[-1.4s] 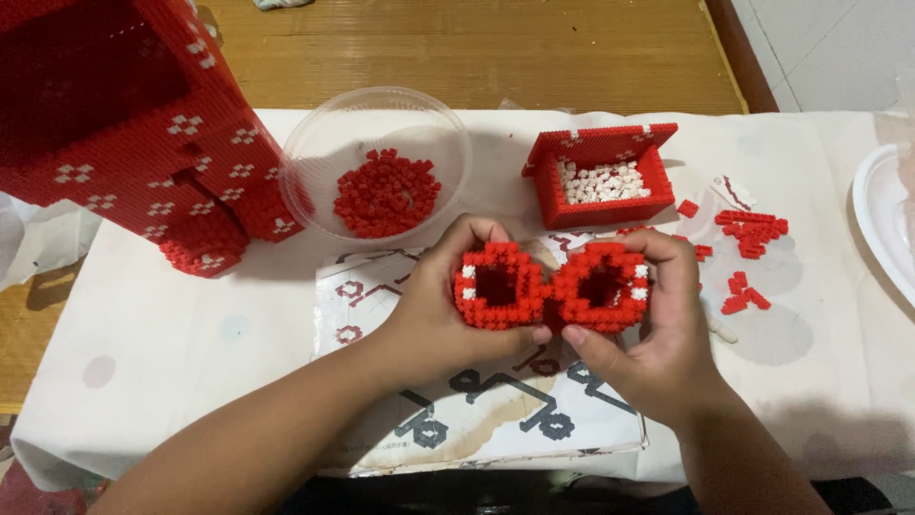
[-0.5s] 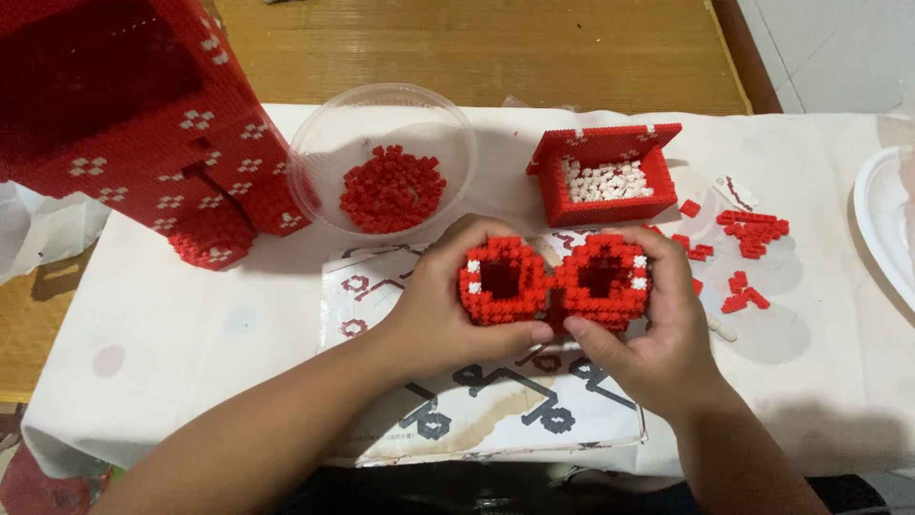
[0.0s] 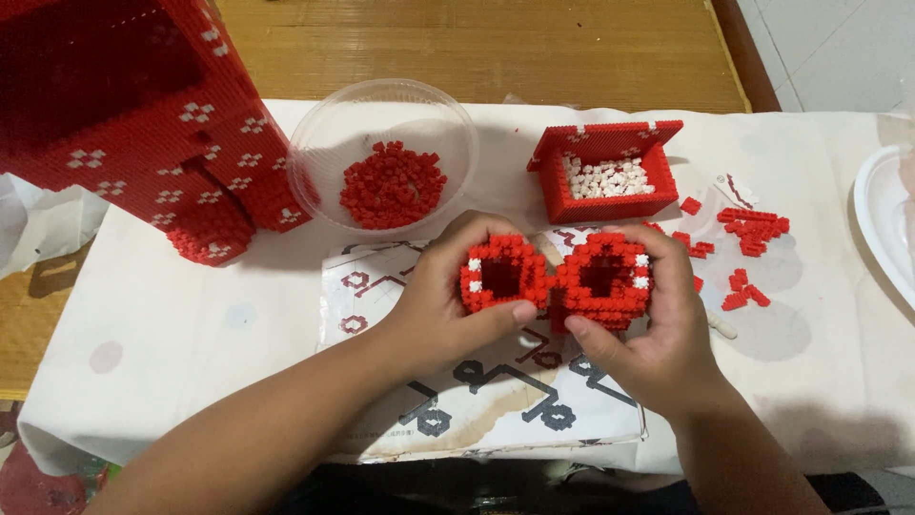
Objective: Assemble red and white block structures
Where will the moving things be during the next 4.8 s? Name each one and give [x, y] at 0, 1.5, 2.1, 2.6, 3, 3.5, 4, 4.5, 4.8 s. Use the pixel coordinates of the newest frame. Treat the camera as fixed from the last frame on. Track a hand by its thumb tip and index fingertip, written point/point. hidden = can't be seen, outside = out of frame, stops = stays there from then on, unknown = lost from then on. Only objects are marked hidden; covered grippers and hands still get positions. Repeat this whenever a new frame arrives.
larger hollow red-and-white block assembly: [603, 282] [596, 295] [596, 299] [600, 296] [602, 297] [603, 294] stops
left hand: [535, 308]/[523, 262] [448, 218]/[502, 284] [464, 240]/[509, 256] [450, 239]/[516, 255] [457, 241]/[509, 244] [446, 317]/[509, 255] [558, 327]/[509, 259] [555, 324]/[517, 256] [555, 325]/[519, 256]
right hand: [573, 319]/[619, 230] [565, 339]/[620, 248] [566, 348]/[626, 248] [569, 346]/[626, 245] [572, 349]/[628, 244] [576, 338]/[630, 241] [580, 329]/[630, 233] stops

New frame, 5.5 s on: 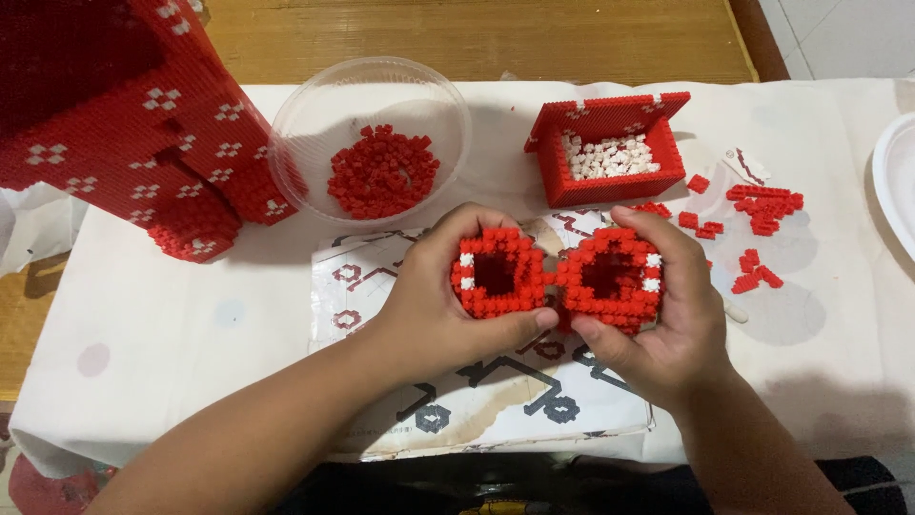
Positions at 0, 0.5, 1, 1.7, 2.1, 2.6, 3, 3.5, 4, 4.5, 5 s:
larger hollow red-and-white block assembly: [609, 280] [616, 283] [613, 283] [611, 283] [597, 287] [599, 284] [600, 286] [605, 288] hidden [873, 269] [877, 288]
left hand: [549, 320]/[514, 246] [550, 319]/[516, 247] [550, 322]/[516, 246] [550, 324]/[516, 251] [551, 321]/[517, 255] [549, 320]/[515, 252] [549, 320]/[515, 252] [548, 319]/[515, 254] [544, 323]/[493, 243] [546, 324]/[527, 251] [548, 342]/[527, 262]
right hand: [582, 321]/[630, 216] [586, 328]/[645, 213] [584, 327]/[645, 211] [586, 331]/[644, 213] [586, 325]/[649, 211] [582, 328]/[644, 212] [584, 328]/[643, 209] [581, 330]/[647, 211] [735, 257]/[847, 129] [789, 247]/[877, 199] [772, 193]/[774, 184]

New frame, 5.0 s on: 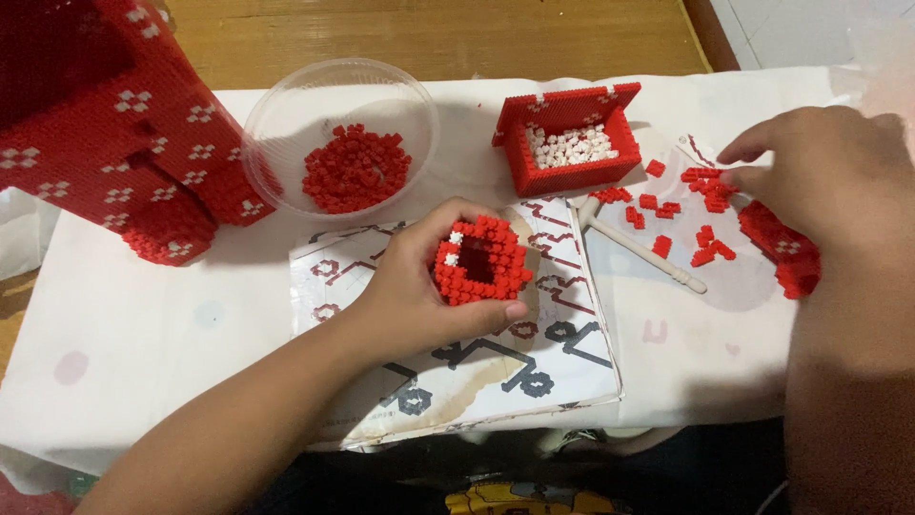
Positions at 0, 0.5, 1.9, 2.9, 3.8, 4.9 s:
smaller hollow red-and-white block assembly: [482, 262] [485, 277] [501, 269] [526, 224] [520, 221] [539, 233]
short red block strip: [702, 256] [702, 256] [711, 263] [556, 281] [538, 279] [689, 213]
left hand: [523, 315]/[500, 243] [516, 353]/[506, 247] [525, 334]/[508, 240] [545, 310]/[543, 239] [528, 285]/[536, 257] [535, 291]/[543, 190]
right hand: [725, 175]/[726, 168] [691, 162]/[686, 156] [708, 269]/[696, 251] [568, 304]/[564, 264] [546, 300]/[552, 272] [637, 270]/[640, 251]

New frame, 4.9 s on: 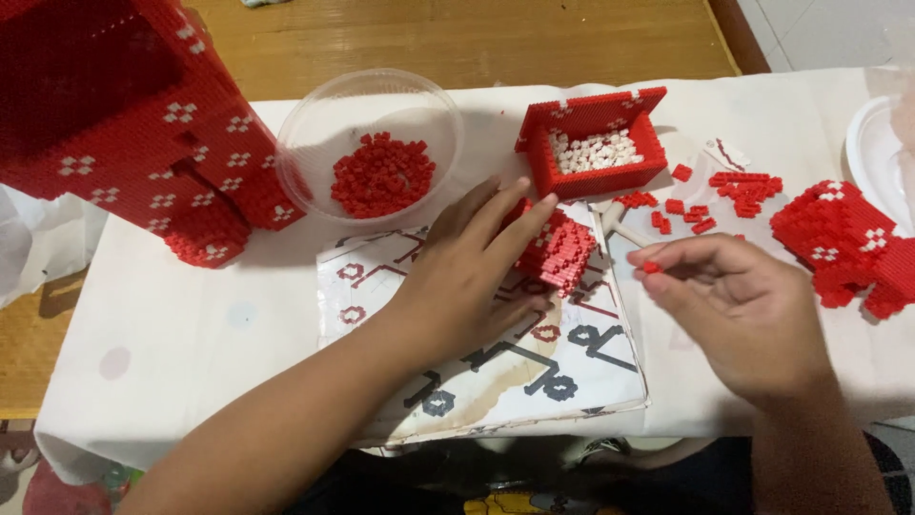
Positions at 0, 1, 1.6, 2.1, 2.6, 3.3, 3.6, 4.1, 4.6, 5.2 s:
smaller hollow red-and-white block assembly: [546, 245] [536, 278] [542, 300] [540, 298] [541, 298] [539, 285] [537, 282] [537, 297] stops
tiny red block: [650, 267] [617, 333] [569, 326] [564, 335] [563, 335] stops
left hand: [544, 303]/[549, 202] [520, 330]/[534, 234] [563, 350]/[565, 245] [558, 348]/[558, 240] [556, 341]/[557, 238] [546, 329]/[553, 226] [548, 329]/[552, 229] [556, 343]/[551, 243] [557, 344]/[559, 250] [560, 335]/[558, 250]
right hand: [647, 283]/[650, 263] [600, 338]/[626, 327] [570, 331]/[569, 347] [575, 343]/[580, 351] [575, 327]/[571, 348] [572, 312]/[562, 321] [565, 318]/[561, 317] [569, 330]/[571, 348] [564, 320]/[579, 356] [573, 320]/[590, 365]

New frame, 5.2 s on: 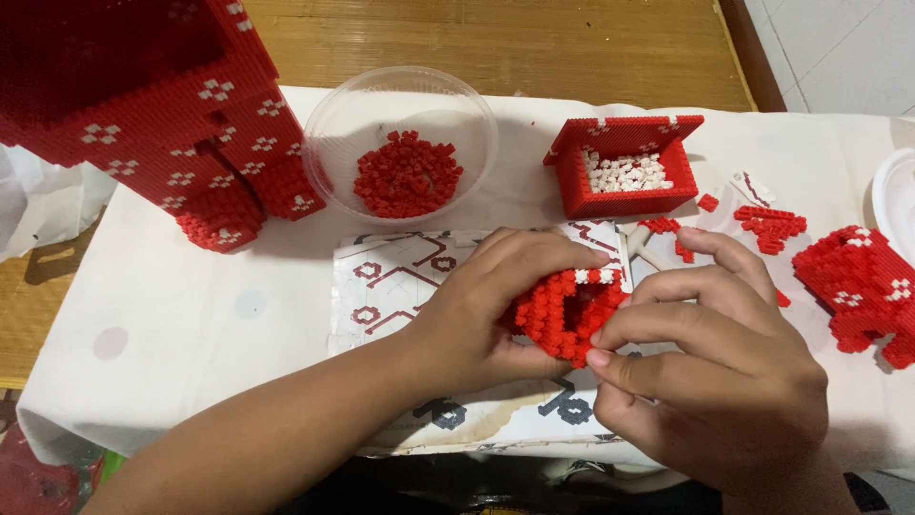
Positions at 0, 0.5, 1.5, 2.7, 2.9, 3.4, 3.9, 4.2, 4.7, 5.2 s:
smaller hollow red-and-white block assembly: [568, 313] [568, 308] [557, 312] [552, 273] [561, 265] [549, 294] [548, 294] [545, 293] [550, 290] [552, 300]
larger hollow red-and-white block assembly: [858, 290] [858, 290] [858, 290] [843, 272] [880, 261] [657, 307] stops
left hand: [587, 350]/[596, 264] [583, 348]/[595, 263] [578, 310]/[589, 263] [525, 304]/[572, 200] [561, 339]/[563, 173] [572, 349]/[556, 260] [568, 351]/[549, 264] [560, 345]/[556, 267] [578, 352]/[571, 248] [587, 357]/[591, 262]
right hand: [604, 336]/[619, 384] [600, 339]/[627, 379] [597, 305]/[592, 273] [792, 298]/[869, 255] [826, 281]/[909, 228] [622, 357]/[673, 258] [614, 359]/[669, 259] [614, 358]/[663, 255] [631, 374]/[660, 261] [622, 370]/[665, 255]

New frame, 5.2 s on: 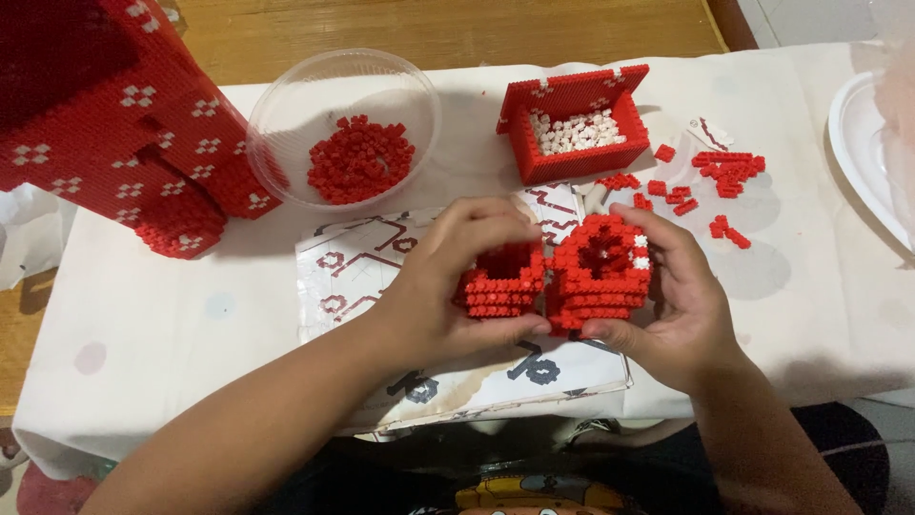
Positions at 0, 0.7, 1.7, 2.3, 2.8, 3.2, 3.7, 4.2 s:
smaller hollow red-and-white block assembly: [502, 276] [483, 272] [504, 276] [510, 268] [512, 270] [514, 269] [505, 268] [435, 259]
larger hollow red-and-white block assembly: [600, 273] [791, 210] [779, 245] stops
small white mallet: [595, 202] [595, 202] [642, 240] [773, 237] [652, 312] [654, 312] [674, 269] [642, 265]
left hand: [545, 330]/[535, 233] [487, 292]/[521, 186] [526, 348]/[531, 256] [532, 334]/[525, 262] [538, 336]/[531, 266] [537, 336]/[533, 260] [528, 341]/[532, 255] [395, 183]/[475, 221]
right hand: [588, 338]/[623, 216] [743, 237]/[834, 142] [661, 258]/[674, 241] [786, 271]/[742, 269] [716, 340]/[671, 313] [703, 338]/[677, 308] [727, 297]/[713, 287] [674, 289]/[676, 266]

